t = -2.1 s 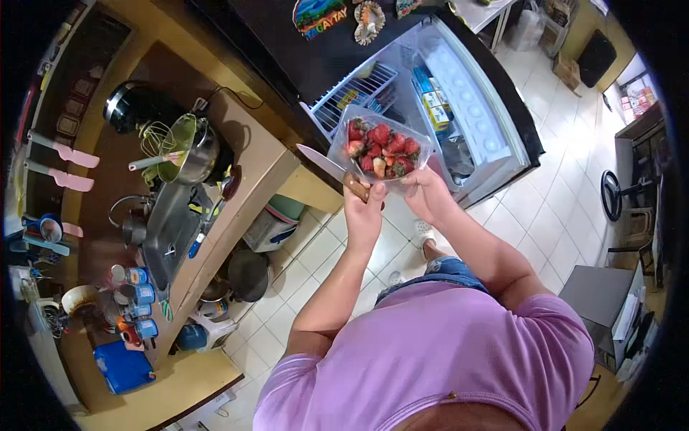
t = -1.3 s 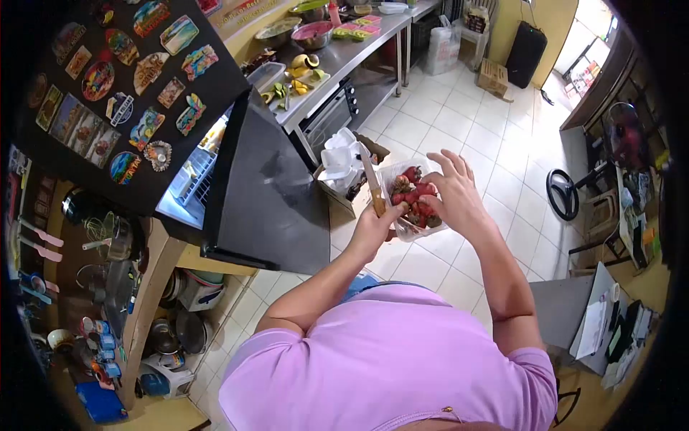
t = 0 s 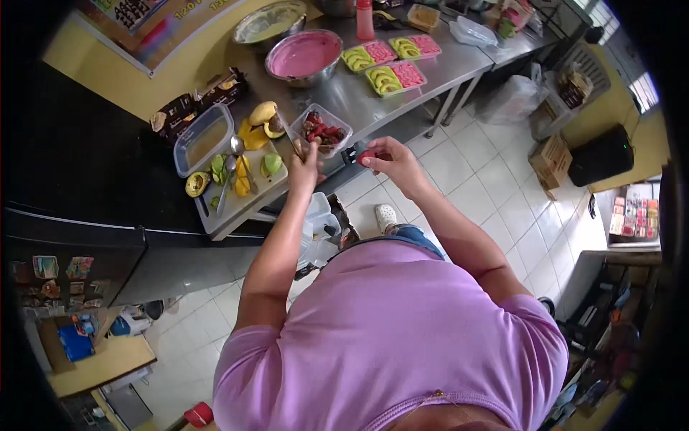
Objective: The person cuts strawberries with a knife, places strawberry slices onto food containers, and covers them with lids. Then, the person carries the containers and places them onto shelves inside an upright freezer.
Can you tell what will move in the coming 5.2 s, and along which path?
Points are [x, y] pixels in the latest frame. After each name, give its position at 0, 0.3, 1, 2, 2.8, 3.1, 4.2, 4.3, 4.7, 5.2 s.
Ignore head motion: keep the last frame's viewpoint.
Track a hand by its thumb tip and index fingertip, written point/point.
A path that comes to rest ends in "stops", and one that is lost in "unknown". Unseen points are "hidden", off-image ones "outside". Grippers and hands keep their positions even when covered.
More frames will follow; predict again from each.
wooden-handled knife: [293, 137] [287, 147] [255, 192] [213, 225] [197, 228] [198, 227] [237, 183] [238, 189] [255, 206] [262, 184]
red strawberry: [366, 157] [318, 133] [278, 173] [237, 216] [217, 221] [221, 219] [267, 171] [267, 169] [269, 172] [271, 172]
green avocado peel: [271, 165] [271, 165] [271, 165] [271, 165] [271, 165] [269, 169] [243, 157] stops
left hand: [316, 145]/[313, 150] [310, 142]/[311, 139] [266, 177]/[266, 176] [227, 224]/[232, 218] [209, 227]/[211, 215] [215, 225]/[215, 224] [251, 187]/[242, 188] [248, 202]/[240, 204] [264, 217]/[255, 202] [267, 201]/[263, 183]
right hand: [364, 159]/[367, 149] [325, 139]/[315, 128] [277, 159]/[275, 164] [255, 214]/[253, 206] [255, 217]/[251, 215] [264, 176]/[250, 169] [276, 163]/[267, 157] [268, 164]/[254, 161] [276, 175]/[265, 173] [278, 174]/[267, 173]

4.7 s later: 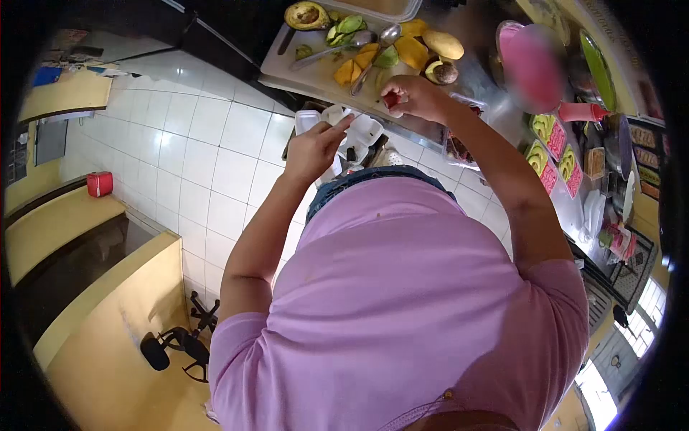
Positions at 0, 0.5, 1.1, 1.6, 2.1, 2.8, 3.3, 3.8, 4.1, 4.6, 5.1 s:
wooden-handled knife: [347, 119] [374, 107] [378, 105] [377, 105] [377, 105] [378, 101] [379, 101] [378, 100] [378, 101] [373, 60] [370, 73]
red strawberry: [391, 100] [391, 100] [391, 100] [391, 100] [390, 101] [390, 100] [392, 100] [390, 100] [391, 100] [423, 86] [475, 128]
left hand: [343, 137]/[353, 117] [361, 124]/[378, 108] [363, 124]/[381, 107] [361, 122]/[380, 106] [362, 125]/[379, 108] [361, 116]/[376, 102] [359, 119]/[380, 103] [363, 115]/[377, 100] [361, 117]/[375, 101] [379, 80]/[386, 61] [477, 138]/[469, 124]
right hand: [394, 113]/[388, 96] [396, 112]/[388, 97] [395, 111]/[389, 97] [394, 111]/[386, 96] [395, 113]/[385, 98] [395, 112]/[386, 96] [394, 114]/[386, 96] [395, 112]/[387, 95] [393, 114]/[386, 97] [429, 74]/[413, 71] [482, 135]/[476, 125]

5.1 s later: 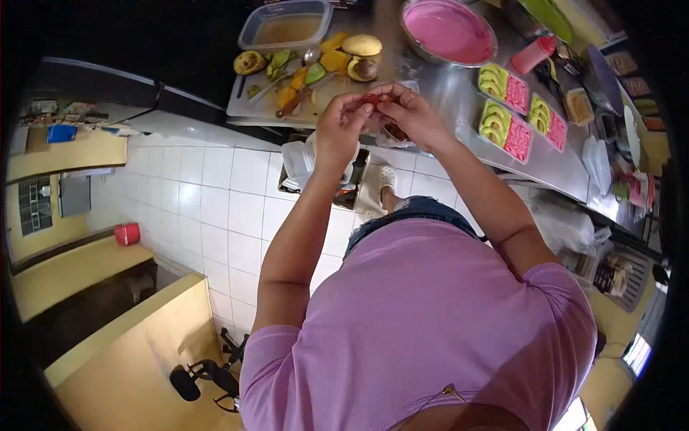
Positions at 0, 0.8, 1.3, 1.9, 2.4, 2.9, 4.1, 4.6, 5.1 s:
red strawberry: [374, 100] [554, 144] [563, 145] [549, 150] [545, 137] [549, 139] [557, 146] stops
left hand: [369, 106]/[363, 98] [553, 146]/[548, 139] [556, 144]/[555, 140] [528, 142]/[528, 136] [541, 131]/[538, 126] [548, 133]/[544, 128] [558, 126]/[557, 124] [543, 134]/[539, 131] [543, 132]/[538, 126]
right hand: [378, 102]/[372, 97] [552, 146]/[550, 135] [567, 144]/[560, 136] [555, 150]/[546, 143] [551, 139]/[543, 133] [552, 144]/[548, 139] [560, 145]/[554, 140] stops

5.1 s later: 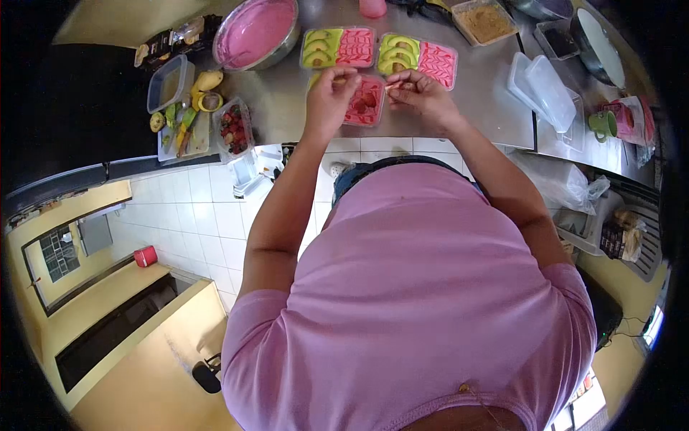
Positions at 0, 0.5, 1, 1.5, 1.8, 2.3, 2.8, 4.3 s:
red strawberry: [393, 86] [378, 84] [378, 75] [412, 96] [413, 100] [386, 87] [384, 87] [456, 103]
left hand: [358, 82]/[352, 77] [368, 80]/[368, 74] [372, 75]/[364, 70] [348, 104]/[356, 100] [356, 95]/[362, 88] [382, 92]/[382, 73] [377, 92]/[370, 83] [432, 63]/[434, 59]
right hand: [393, 90]/[388, 82] [378, 91]/[375, 77] [383, 77]/[379, 71] [407, 97]/[396, 79] [411, 104]/[399, 84] [394, 89]/[380, 80] [394, 85]/[386, 80] [457, 105]/[449, 97]

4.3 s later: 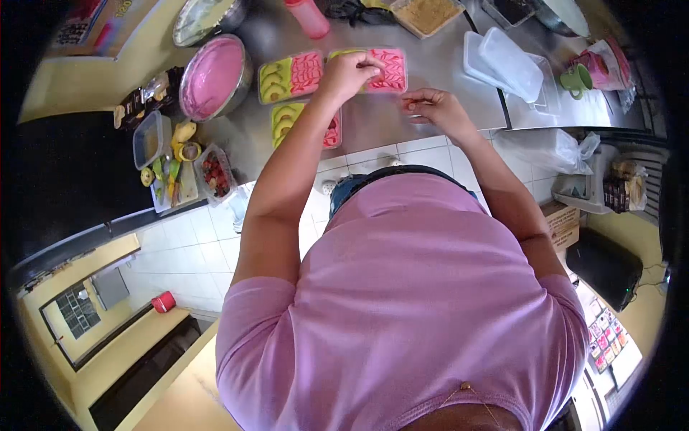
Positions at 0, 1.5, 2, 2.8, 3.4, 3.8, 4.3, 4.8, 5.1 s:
wooden-handled knife: [174, 185] [174, 185] [173, 183] [170, 189] [154, 220] [149, 248] [157, 254] [177, 226] [177, 214]
red strawberry: hidden hidden hidden [196, 178] [161, 227] [158, 254] [168, 256] [181, 199] [182, 198]
left hand: [377, 70]/[379, 65] [182, 190]/[181, 185] [171, 200]/[168, 194] [173, 203]/[167, 198] [159, 232]/[166, 226] [156, 256]/[159, 249] [164, 260]/[171, 258] [180, 243]/[175, 233] [180, 227]/[174, 218]
right hand: [410, 106]/[402, 100] [323, 52]/[320, 44] [218, 180]/[216, 171] [192, 179]/[196, 171] [164, 234]/[158, 225] [156, 249]/[155, 247] [176, 253]/[167, 246] [185, 203]/[177, 196] [188, 201]/[180, 196]

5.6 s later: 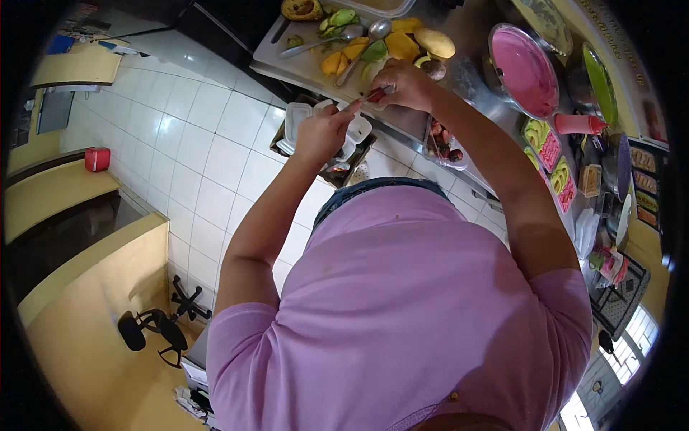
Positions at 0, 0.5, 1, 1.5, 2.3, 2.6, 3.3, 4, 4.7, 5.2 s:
wooden-handled knife: [366, 98] [370, 96] [367, 98] [370, 96] [350, 64] [371, 61] [382, 57] [372, 66] stops
red strawberry: [376, 95] [375, 95] [376, 96] [376, 96] [377, 88] [385, 71] [433, 77] [565, 170] [571, 232] [584, 209]
left hand: [349, 120]/[361, 104] [350, 120]/[364, 102] [348, 120]/[366, 103] [351, 121]/[367, 102] [335, 81]/[344, 60] [365, 71]/[367, 50] [408, 70]/[397, 54] [565, 162]/[569, 156] [578, 193]/[577, 189] [585, 206]/[586, 200]
right hand: [383, 105]/[374, 87] [385, 104]/[374, 88] [385, 103]/[374, 90] [385, 105]/[374, 91] [378, 101]/[374, 82] [381, 77]/[381, 63] [441, 74]/[431, 66] [567, 174]/[562, 161] [576, 233]/[574, 223] [586, 213]/[583, 209]

